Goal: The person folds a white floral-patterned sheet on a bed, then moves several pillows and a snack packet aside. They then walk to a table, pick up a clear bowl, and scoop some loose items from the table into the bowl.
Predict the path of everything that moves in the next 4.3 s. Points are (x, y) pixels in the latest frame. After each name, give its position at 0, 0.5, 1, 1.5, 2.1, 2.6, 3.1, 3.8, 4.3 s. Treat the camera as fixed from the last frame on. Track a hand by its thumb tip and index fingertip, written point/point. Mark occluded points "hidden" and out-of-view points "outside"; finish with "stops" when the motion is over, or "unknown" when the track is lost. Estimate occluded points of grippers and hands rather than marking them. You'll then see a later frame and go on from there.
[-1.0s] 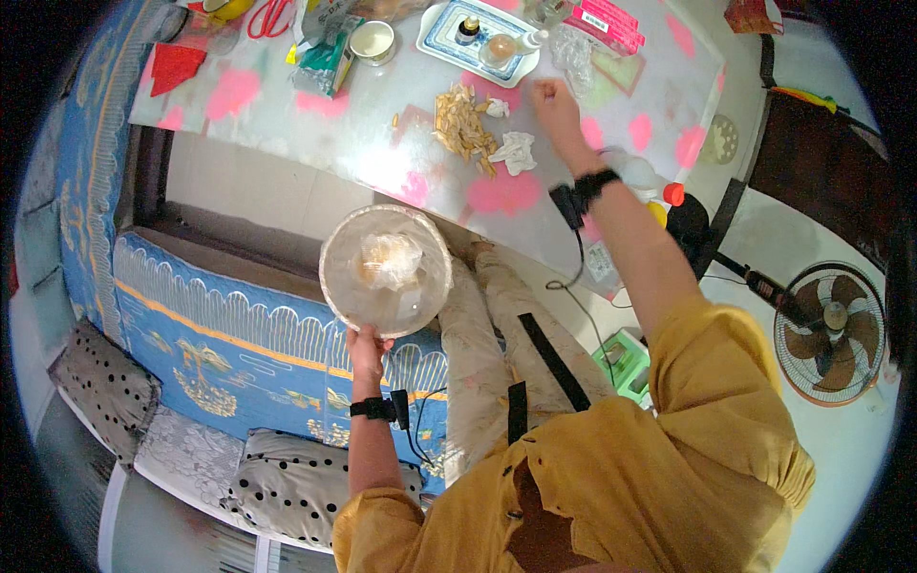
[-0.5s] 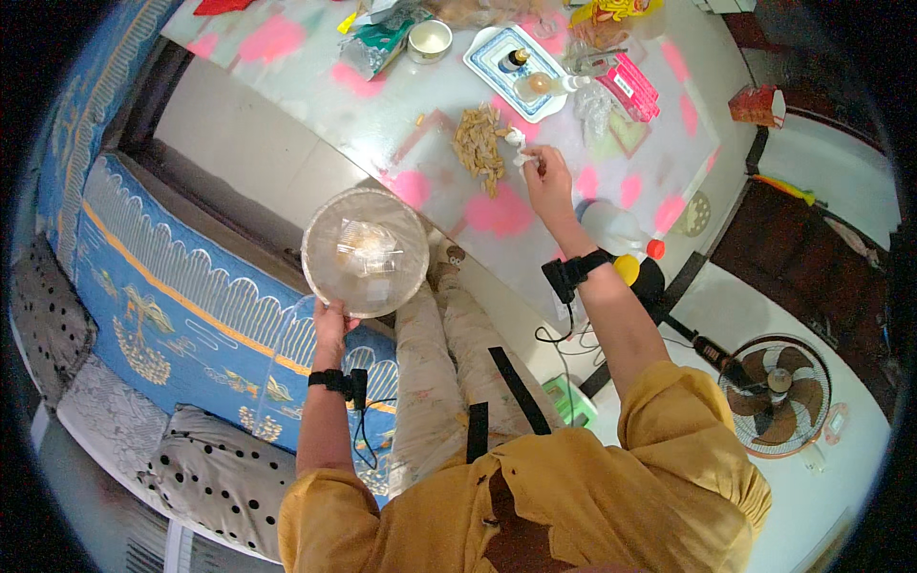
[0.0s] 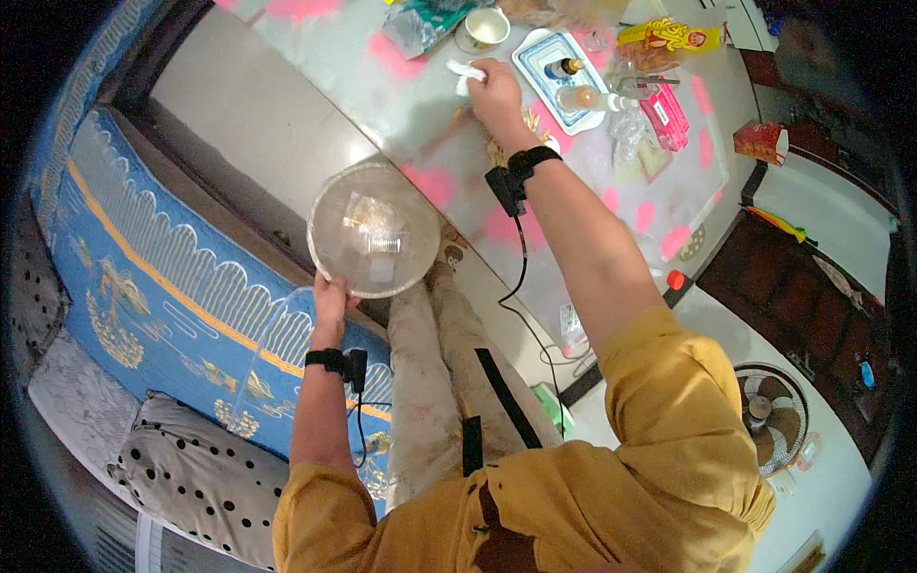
clear round plastic bowl: (374, 231) (385, 238) (396, 236) (413, 233) (415, 229) (414, 233) (421, 238) (417, 241) (412, 247)
large crumpled white tissue: (464, 74) (426, 173) (497, 109) (432, 216) (494, 135) (446, 203) (498, 148) (529, 139) (459, 212)
pile of tan shells: (497, 150) (497, 150) (504, 157) (510, 163) (495, 176) (514, 173) (486, 193) (495, 201) (442, 242)
left hand: (341, 274)/(335, 260) (352, 282)/(346, 266) (366, 274)/(361, 260) (381, 260)/(374, 244) (380, 257)/(376, 243) (383, 261)/(376, 244) (389, 261)/(382, 247) (383, 267)/(382, 252) (376, 276)/(374, 260)
right hand: (468, 79)/(470, 67) (436, 175)/(429, 163) (507, 114)/(501, 99) (440, 225)/(429, 211) (508, 141)/(501, 130) (459, 210)/(451, 197) (510, 153)/(506, 143) (542, 146)/(536, 135) (477, 227)/(465, 211)

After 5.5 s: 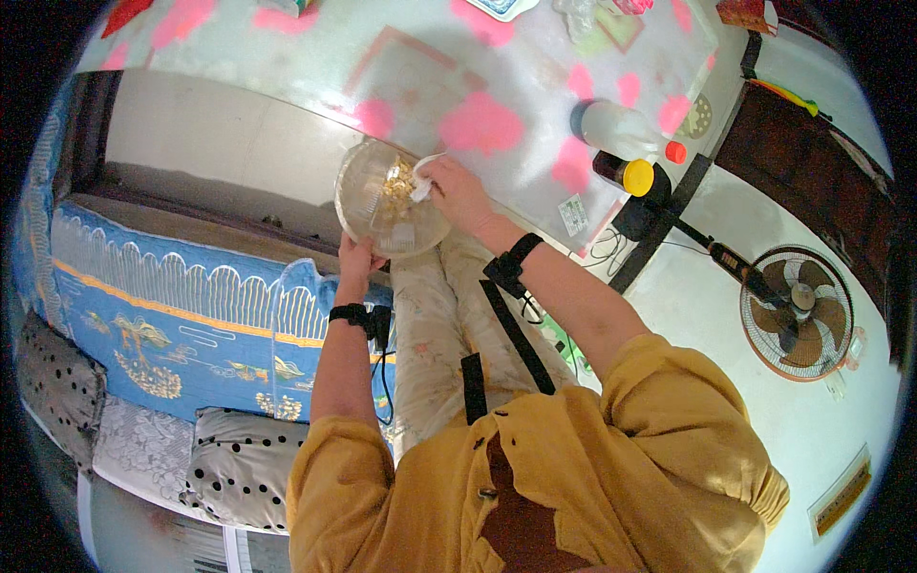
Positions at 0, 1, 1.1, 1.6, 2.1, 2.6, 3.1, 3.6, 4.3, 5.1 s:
clear round plastic bowl: (393, 199) (354, 179) (352, 179) (369, 188) (384, 202) (432, 215) (456, 233) (500, 266) (569, 245) (570, 211)
large crumpled white tissue: (423, 178) (355, 103) (353, 124) (368, 135) (494, 164) (522, 238) (554, 272) (555, 282) (588, 243) (586, 206)
pile of tan shells: (398, 186) (356, 169) (356, 170) (375, 176) (400, 187) (450, 200) (469, 218) (517, 233) (569, 250) (576, 216)
left hand: (371, 234)/(363, 226) (340, 229)/(331, 218) (340, 230)/(331, 219) (348, 231)/(340, 220) (358, 235)/(349, 223) (404, 244)/(406, 238) (422, 265)/(426, 262) (458, 298)/(454, 290) (535, 247)/(530, 231) (549, 231)/(534, 232)
right hand: (434, 183)/(425, 171) (371, 130)/(360, 120) (371, 146)/(358, 138) (401, 158)/(376, 146) (479, 183)/(476, 177) (487, 246)/(483, 245) (528, 268)/(529, 258) (532, 279)/(530, 271) (586, 306)/(575, 306) (565, 296)/(555, 308)

